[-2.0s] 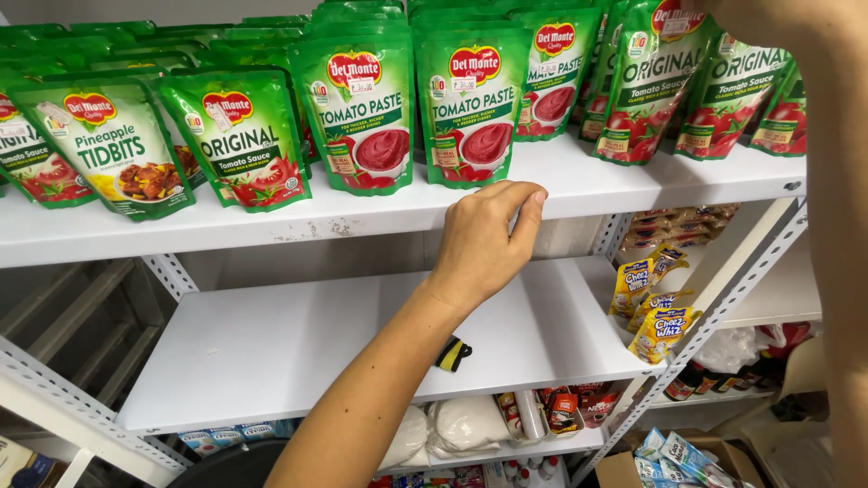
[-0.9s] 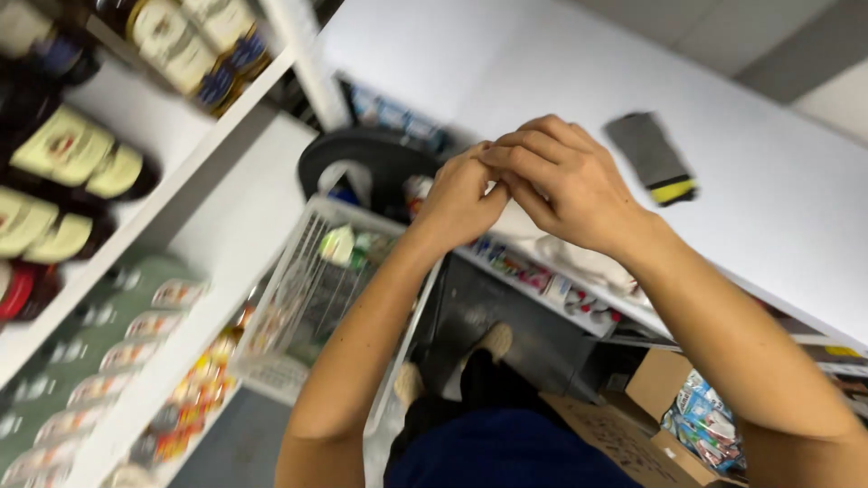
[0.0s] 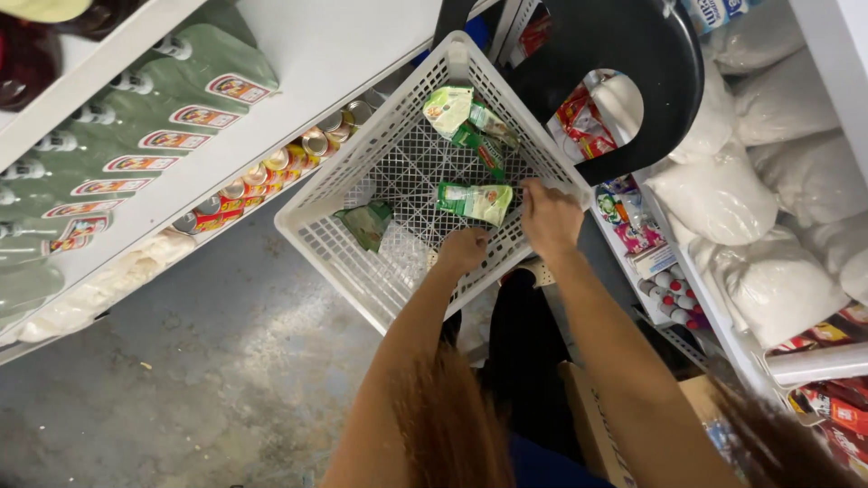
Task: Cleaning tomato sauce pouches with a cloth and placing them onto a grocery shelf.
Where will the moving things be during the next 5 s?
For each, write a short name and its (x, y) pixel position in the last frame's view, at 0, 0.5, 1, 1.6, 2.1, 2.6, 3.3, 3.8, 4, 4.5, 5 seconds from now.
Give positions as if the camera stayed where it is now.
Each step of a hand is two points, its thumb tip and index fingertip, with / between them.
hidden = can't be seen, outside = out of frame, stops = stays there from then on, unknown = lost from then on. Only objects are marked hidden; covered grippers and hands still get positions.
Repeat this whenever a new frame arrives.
green Del Monte Original tomato sauce pouch: (475, 202) (475, 202) (465, 195) (530, 237) (762, 436) outside (828, 393) outside outside outside hidden
left hand: (482, 240)/(489, 237) (522, 235)/(521, 212) (518, 225)/(507, 209) (531, 237)/(535, 222) (650, 244)/(729, 253) (763, 235)/outside (739, 192)/outside (793, 242)/outside (808, 267)/outside outside outside
right hand: (525, 194)/(525, 189) (516, 192)/(517, 183) (519, 190)/(521, 187) (580, 177)/(565, 158) outside/(840, 259) outside (798, 370)/outside outside outside outside outside

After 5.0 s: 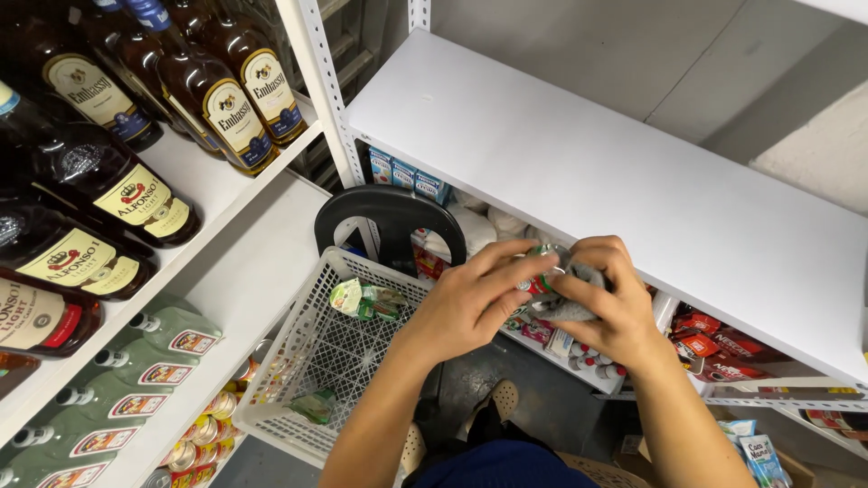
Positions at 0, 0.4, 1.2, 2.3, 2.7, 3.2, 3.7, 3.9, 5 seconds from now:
green Del Monte Original tomato sauce pouch: (534, 282) (532, 284) (524, 325) (488, 296) (489, 309) (496, 275) (494, 306) (487, 301) (475, 266)
gray and yellow cloth: (576, 287) (570, 297) (574, 323) (497, 289) (517, 237) (441, 327) (523, 238) (465, 282) (474, 309)
left hand: (526, 293)/(545, 250) (522, 298)/(512, 283) (524, 313)/(502, 299) (455, 262)/(499, 248) (457, 264)/(508, 254) (451, 271)/(487, 248) (470, 269)/(506, 269) (474, 272)/(499, 251) (449, 257)/(454, 225)
right hand: (544, 323)/(557, 277) (560, 330)/(556, 292) (558, 352)/(571, 303) (501, 299)/(515, 266) (514, 251)/(519, 217) (455, 339)/(445, 305) (522, 247)/(526, 215) (477, 301)/(477, 265) (480, 331)/(481, 298)

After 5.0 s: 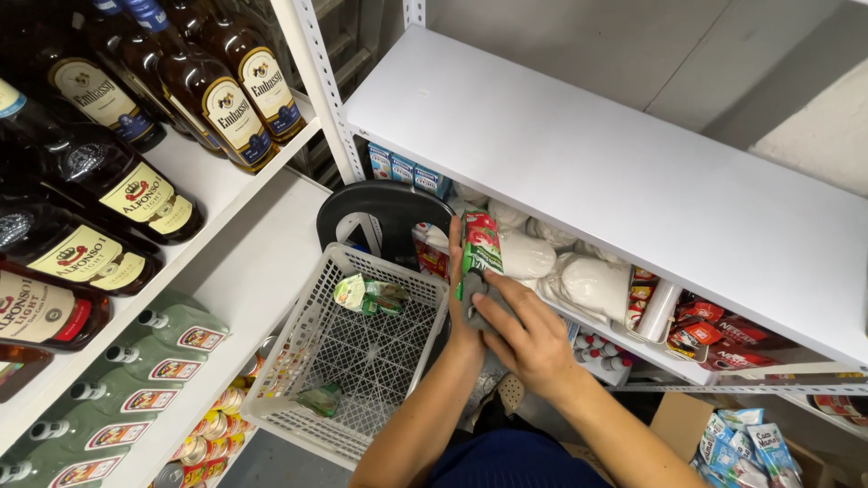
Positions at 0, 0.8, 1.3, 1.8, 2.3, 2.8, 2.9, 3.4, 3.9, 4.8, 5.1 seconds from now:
green Del Monte Original tomato sauce pouch: (479, 260) (509, 276) (513, 249) (498, 283) (500, 282) (516, 273) (514, 276) (511, 280) (527, 265) (527, 310) (539, 301)
gray and yellow cloth: (476, 301) (575, 243) (471, 297) (501, 245) (498, 258) (669, 198) (675, 203) stops
left hand: (452, 251)/(458, 220) (428, 253)/(514, 241) (450, 265)/(496, 250) (461, 269)/(497, 250) (458, 263)/(502, 246) (462, 261)/(506, 254) (460, 262)/(504, 254) (456, 259)/(513, 256) (459, 263)/(504, 255) (535, 296)/(558, 320) (494, 266)/(519, 268)
right hand: (484, 324)/(484, 291) (565, 233)/(570, 205) (480, 327)/(470, 284) (511, 271)/(504, 233) (515, 279)/(501, 244) (627, 181)/(633, 157) (617, 187)/(627, 171) (544, 213)/(549, 217) (550, 203)/(560, 208) (547, 251)/(544, 254) (587, 265)/(586, 261)

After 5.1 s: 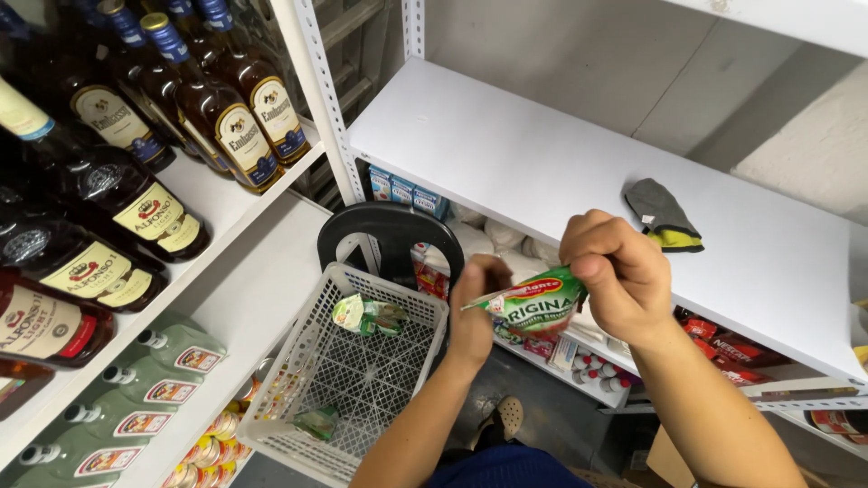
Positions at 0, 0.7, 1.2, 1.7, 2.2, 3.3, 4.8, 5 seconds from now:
green Del Monte Original tomato sauce pouch: (534, 302) (569, 305) (580, 309) (590, 303) (589, 300) (618, 295) hidden hidden
left hand: (492, 276)/(516, 279) (545, 275)/(527, 281) (541, 260)/(530, 279) (572, 265)/(548, 277) (568, 242)/(550, 265) (631, 259)/(588, 269) outside outside
right hand: (578, 266)/(577, 264) (659, 245)/(635, 257) (669, 233)/(644, 255) (695, 224)/(648, 255) (677, 220)/(638, 252) (704, 236)/(716, 234) unknown

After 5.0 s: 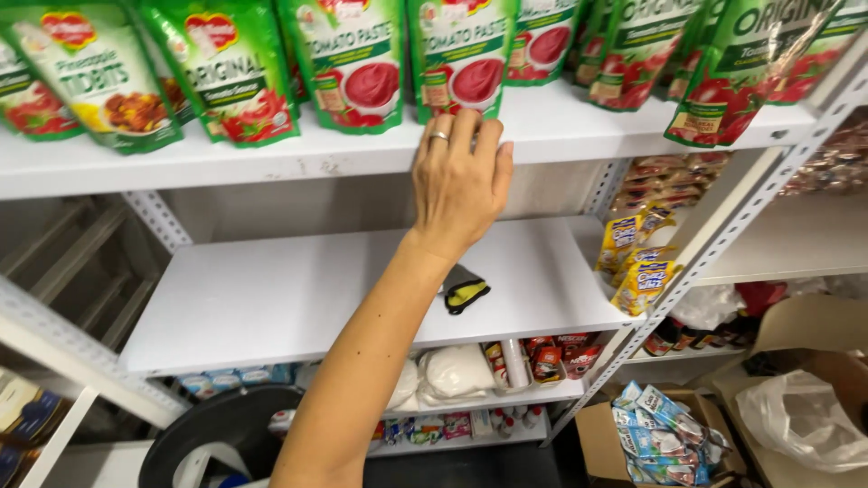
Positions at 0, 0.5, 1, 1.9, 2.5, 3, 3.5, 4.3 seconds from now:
left hand: (515, 147)/(498, 130) (542, 159)/(537, 147) (542, 157)/(539, 144) (540, 151)/(536, 140) (538, 175)/(540, 146) (385, 361)/(384, 344) outside (325, 486)/(301, 476)

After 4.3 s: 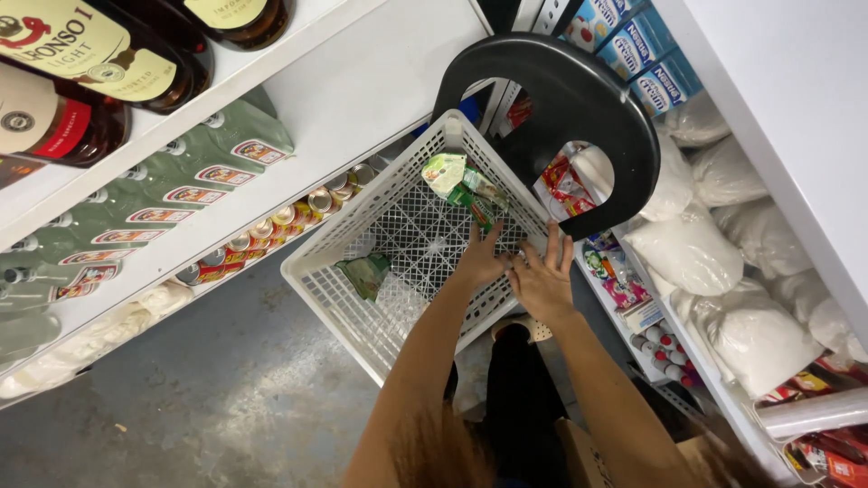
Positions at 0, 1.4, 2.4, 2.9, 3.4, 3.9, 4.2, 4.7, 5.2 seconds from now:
gray and yellow cloth: outside outside outside outside (655, 470) (717, 424) (790, 393) (720, 417) (833, 439)
green Del Monte Original tomato sauce pouch: (479, 207) (664, 374) (709, 339) (728, 325) (698, 313) (672, 343) (693, 384) (725, 347) (627, 311)
left hand: (505, 254)/(496, 220) (654, 369)/(759, 305) (654, 278)/(791, 280) (628, 274)/(793, 283) (625, 283)/(750, 283) (645, 302)/(745, 299) (662, 315)/(759, 347) (729, 354)/(755, 272) (608, 279)/(695, 257)
right hand: (506, 272)/(507, 258) (729, 425)/(733, 381) outside outside outside/(627, 465) (707, 445)/(685, 401) (807, 361)/(831, 295) (772, 381)/(763, 316) (807, 428)/(867, 384)

